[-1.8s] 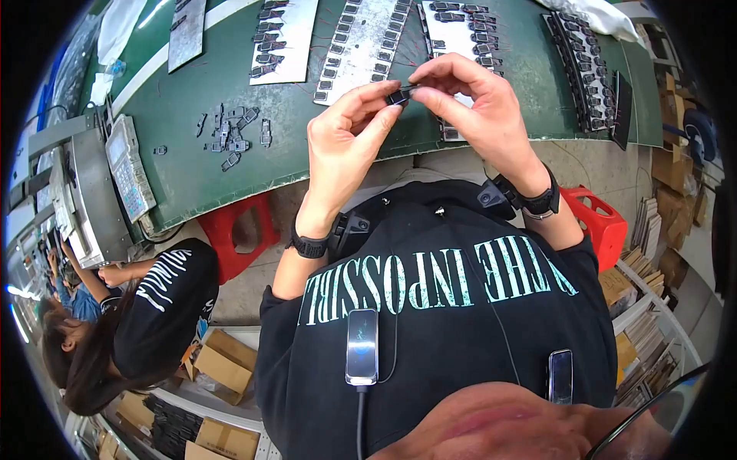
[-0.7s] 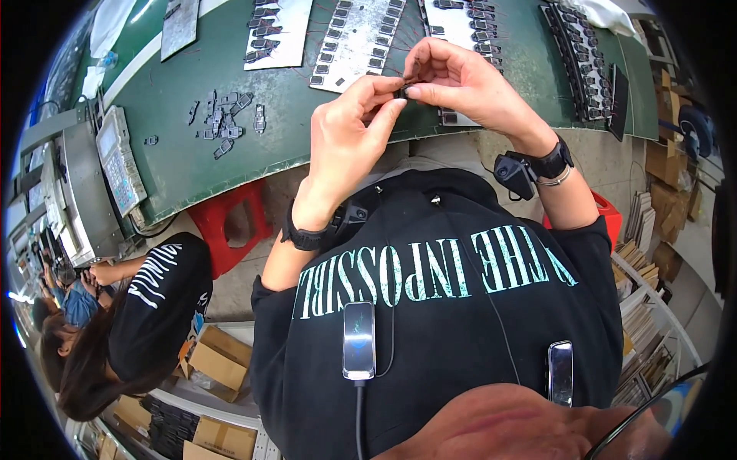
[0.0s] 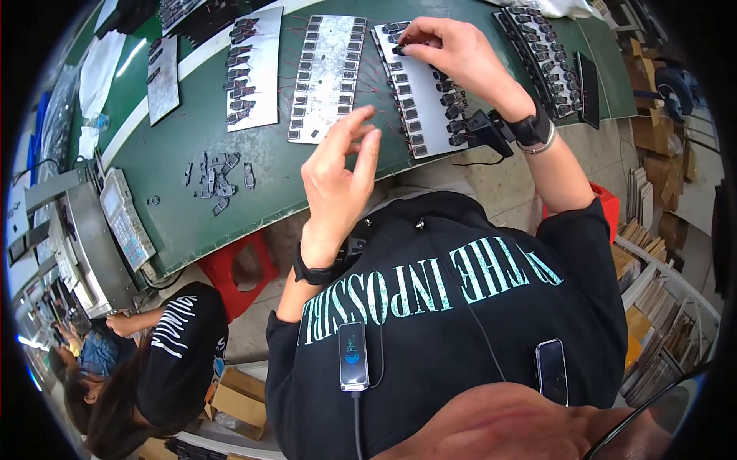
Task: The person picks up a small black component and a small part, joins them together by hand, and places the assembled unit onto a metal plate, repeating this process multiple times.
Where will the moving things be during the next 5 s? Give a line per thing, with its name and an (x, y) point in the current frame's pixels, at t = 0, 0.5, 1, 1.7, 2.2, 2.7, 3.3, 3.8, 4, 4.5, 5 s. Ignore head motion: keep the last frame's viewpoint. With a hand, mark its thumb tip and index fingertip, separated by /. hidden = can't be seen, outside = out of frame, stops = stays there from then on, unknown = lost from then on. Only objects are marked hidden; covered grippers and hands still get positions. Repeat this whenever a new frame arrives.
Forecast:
black plastic housing: (249, 175) (249, 175) (253, 172) (336, 134) (347, 135) (353, 141) (414, 64) (395, 63) hidden hidden hidden
small black wired speaker: hidden hidden (395, 52) (342, 129) (349, 134) (355, 140) (410, 64) (392, 64) hidden hidden hidden
left hand: (375, 135)/(372, 114) (373, 156)/(375, 141) (262, 180)/(248, 180) (338, 146)/(320, 130) (346, 144)/(338, 124) (350, 152)/(344, 130) (371, 147)/(367, 128) (349, 164)/(350, 150) (312, 165)/(307, 153) (241, 156)/(238, 148) (309, 129)/(303, 110)
right hand: (411, 48)/(407, 42) (402, 65)/(398, 56) (410, 56)/(401, 44) (357, 131)/(346, 117) (360, 132)/(353, 125) (364, 137)/(354, 127) (423, 67)/(423, 58) (406, 62)/(403, 50) (413, 72)/(409, 64) (419, 69)/(414, 58) (375, 132)/(365, 117)

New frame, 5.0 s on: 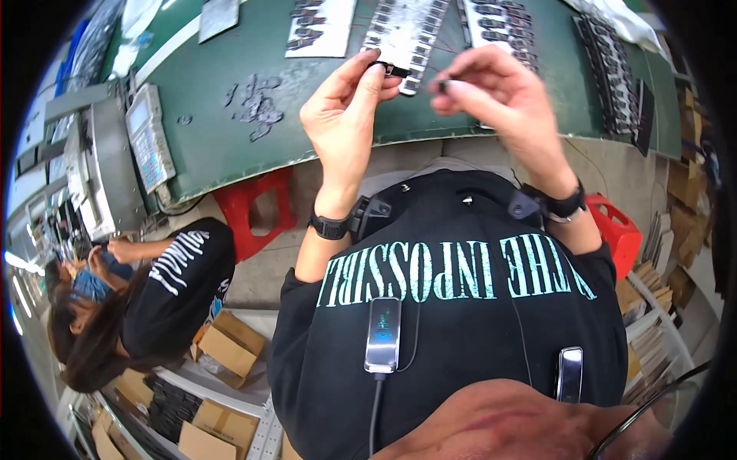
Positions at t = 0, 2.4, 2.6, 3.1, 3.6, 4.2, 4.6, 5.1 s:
black plastic housing: (389, 70) (442, 86) (443, 85) (447, 89) (493, 51) stops
small black wired speaker: (443, 86) (446, 86) (446, 85) (451, 89) (487, 50) stops
small black wired speaker: hidden hidden hidden hidden hidden hidden (482, 58) (522, 64)
left hand: (378, 69)/(374, 49) (432, 85)/(440, 74) (432, 88)/(436, 74) (439, 98)/(433, 78) (430, 109)/(428, 87) (319, 120)/(319, 107) (269, 126)/(276, 109) (373, 118)/(372, 103)
right hand: (454, 88)/(445, 72) (458, 91)/(451, 80) (457, 91)/(451, 78) (458, 96)/(460, 80) (501, 52)/(502, 44) (497, 61)/(491, 49) (493, 61)/(485, 49) (528, 67)/(519, 56)

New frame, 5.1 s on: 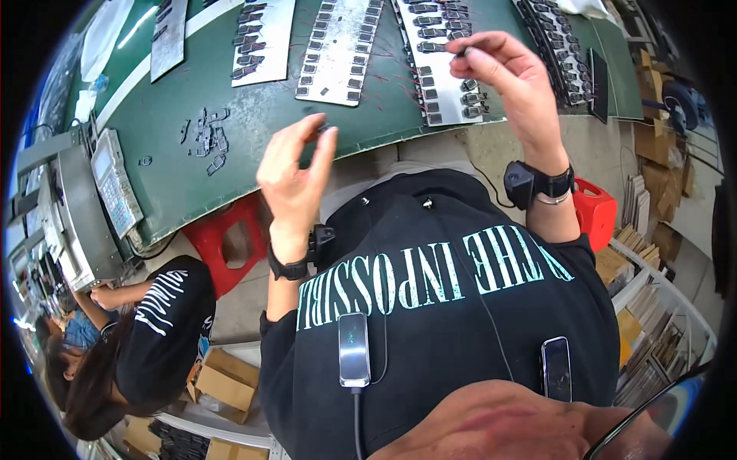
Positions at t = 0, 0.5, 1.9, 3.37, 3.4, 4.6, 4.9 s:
black plastic housing: (321, 129) (379, 117) (386, 121) (390, 117) (390, 115) (405, 85) (390, 80)
small black wired speaker: (462, 53) (387, 113) (389, 120) (392, 116) (393, 114) (418, 80) (403, 76)
left hand: (322, 134)/(319, 119) (371, 128)/(371, 110) (382, 132)/(377, 115) (382, 124)/(380, 108) (383, 124)/(380, 109) (402, 101)/(395, 90) (386, 95)/(378, 85)
right hand: (469, 55)/(458, 46) (401, 115)/(393, 105) (402, 122)/(396, 112) (402, 121)/(393, 107) (403, 121)/(394, 107) (457, 71)/(442, 54) (459, 72)/(439, 55)

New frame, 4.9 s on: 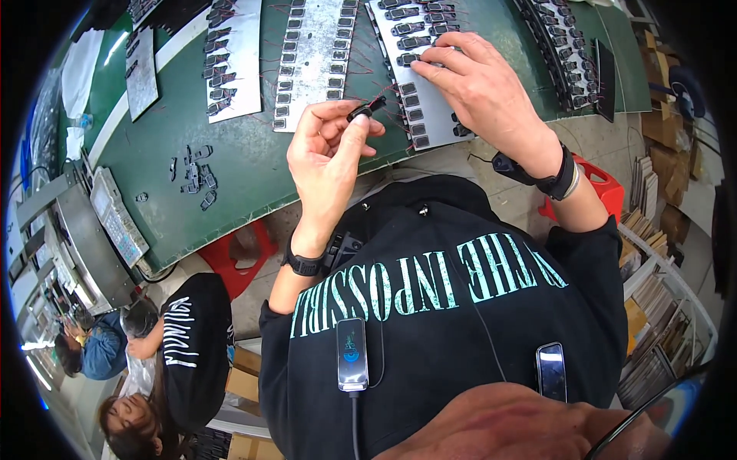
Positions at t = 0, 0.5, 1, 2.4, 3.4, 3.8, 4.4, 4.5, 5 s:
black plastic housing: (362, 110) (397, 73) (412, 78) (428, 115) stops
small black wired speaker: (377, 103) (407, 72) (405, 80) (419, 115) stops
black plastic housing: hidden hidden hidden (253, 177) (308, 188) (285, 178) (314, 192) (325, 200) (335, 205)
small black wired speaker: hidden hidden hidden (441, 103) (424, 176) (329, 199) (317, 197) (330, 193) (340, 200)
left hand: (364, 117)/(355, 105) (388, 82)/(386, 67) (390, 78)/(388, 63) (258, 183)/(245, 164) (321, 192)/(301, 185) (297, 187)/(275, 179) (323, 201)/(304, 184) (335, 206)/(318, 184) (336, 210)/(326, 182)
right hand: (444, 79)/(421, 61) (445, 69)/(430, 55) (425, 95)/(417, 84) (470, 110)/(456, 95) (444, 174)/(432, 162) (350, 193)/(340, 180) (341, 204)/(332, 190) (343, 199)/(336, 186) (347, 197)/(342, 187)

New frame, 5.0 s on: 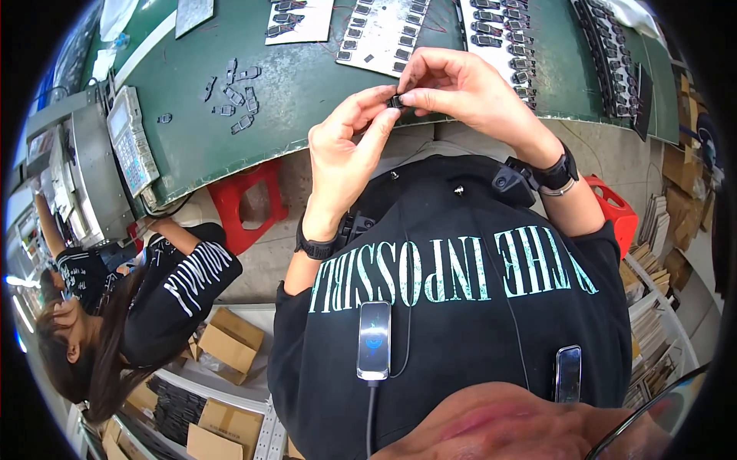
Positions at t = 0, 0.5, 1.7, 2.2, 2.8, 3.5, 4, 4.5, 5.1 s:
black plastic housing: (486, 40) (486, 40) (486, 40) (486, 40) (486, 28) (498, 27) stops
small black wired speaker: (479, 39) (479, 39) (479, 39) (479, 39) (482, 28) (493, 26) stops
black plastic housing: (395, 102) (450, 108) (488, 48) (496, 40) stops
small black wired speaker: (398, 101) (442, 108) (481, 48) (488, 39) stops
small black wired speaker: hidden (471, 68) (471, 68) (471, 68) (471, 68) (471, 68) (471, 68) (471, 68) (441, 55)
left hand: (390, 114)/(385, 89) (425, 116)/(418, 97) (443, 64)/(445, 58) (440, 63)/(444, 58) (442, 65)/(447, 57) (445, 64)/(449, 58) (435, 62)/(439, 56) (431, 62)/(433, 58) (427, 59)/(428, 51)
right hand: (408, 97)/(402, 90) (443, 111)/(442, 93) (484, 57)/(481, 46) (505, 49)/(497, 35) (480, 40)/(479, 30) (493, 40)/(486, 26) (493, 41)/(480, 27) (474, 75)/(468, 59) (470, 65)/(464, 44)

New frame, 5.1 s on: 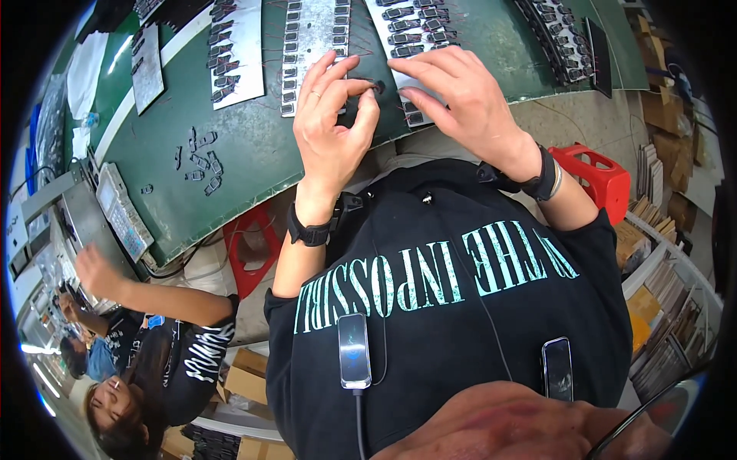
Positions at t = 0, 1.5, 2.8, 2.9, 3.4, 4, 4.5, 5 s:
small black wired speaker: (379, 87) (345, 129) (345, 129) (345, 129) (345, 129) (345, 129) hidden hidden
small black wired speaker: hidden (427, 82) (427, 90) (425, 91) (402, 85) (400, 88) (350, 110) (360, 111)
black plastic housing: hidden hidden hidden hidden (284, 139) (287, 128) (346, 114) (356, 115)
left hand: (368, 94)/(366, 87) (266, 157)/(265, 141) (262, 126)/(259, 113) (274, 128)/(273, 115) (287, 133)/(272, 126) (290, 143)/(272, 134) (347, 128)/(336, 103) (355, 127)/(345, 99)
right hand: (413, 88)/(399, 68) (440, 86)/(418, 74) (437, 81)/(421, 73) (436, 84)/(420, 76) (410, 84)/(392, 75) (408, 91)/(395, 83) (363, 108)/(353, 99) (369, 107)/(364, 106)

